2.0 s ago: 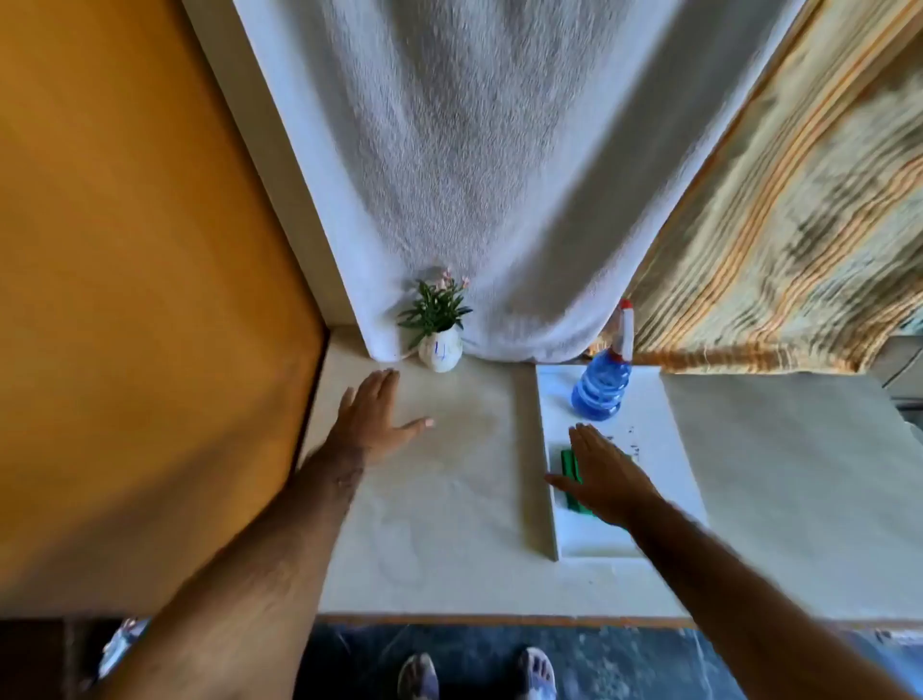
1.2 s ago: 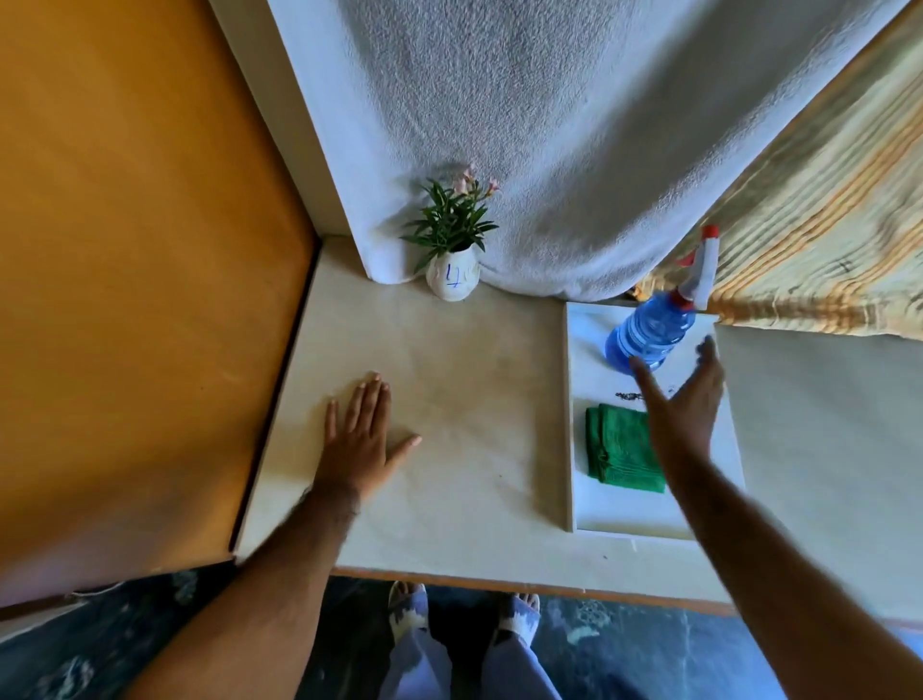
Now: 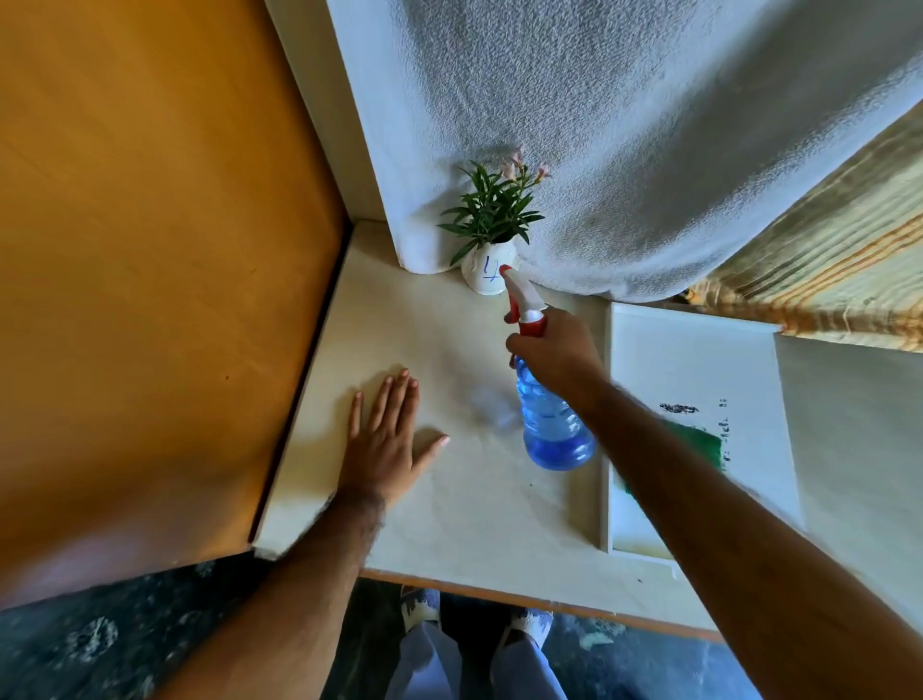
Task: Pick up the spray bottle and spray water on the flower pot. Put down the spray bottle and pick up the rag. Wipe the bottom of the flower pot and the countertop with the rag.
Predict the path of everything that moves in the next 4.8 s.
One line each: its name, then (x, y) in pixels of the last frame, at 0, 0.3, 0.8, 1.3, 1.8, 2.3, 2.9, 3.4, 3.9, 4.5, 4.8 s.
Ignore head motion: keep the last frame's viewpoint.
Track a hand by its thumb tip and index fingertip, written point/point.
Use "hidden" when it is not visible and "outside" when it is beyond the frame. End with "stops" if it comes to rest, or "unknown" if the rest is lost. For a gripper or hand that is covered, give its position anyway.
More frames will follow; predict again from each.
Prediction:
blue spray bottle: (545, 393) (538, 392) (536, 390) (536, 395) (612, 323) (695, 319) (704, 328) stops
folded green rag: (689, 447) (689, 447) (689, 447) (689, 447) (689, 447) (689, 447) (689, 447) (674, 460) (648, 427) (467, 286) (465, 285)
right hand: (515, 343)/(508, 326) (499, 322)/(507, 335) (492, 312)/(508, 336) (494, 317)/(509, 338) (615, 270)/(619, 262) (713, 278)/(725, 254) (687, 316)/(743, 292) (643, 504)/(665, 448) (667, 466)/(649, 412) (482, 302)/(462, 283) (484, 300)/(464, 287)

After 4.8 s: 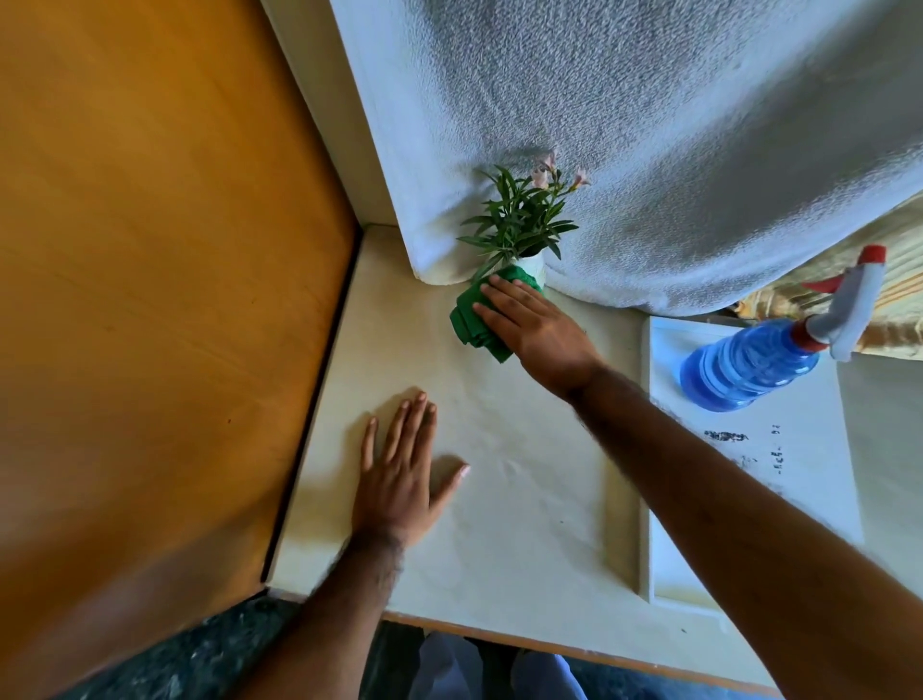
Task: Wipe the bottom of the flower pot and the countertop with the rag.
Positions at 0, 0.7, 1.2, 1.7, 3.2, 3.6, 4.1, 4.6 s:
folded green rag: (492, 312) (495, 307) (501, 306) (502, 324) (519, 307) (517, 314) (492, 305) (490, 332)
right hand: (510, 320)/(487, 304) (519, 320)/(489, 309) (530, 317)/(492, 298) (536, 339)/(494, 316) (542, 317)/(507, 298) (543, 328)/(505, 306) (498, 312)/(475, 304) (525, 356)/(481, 326)

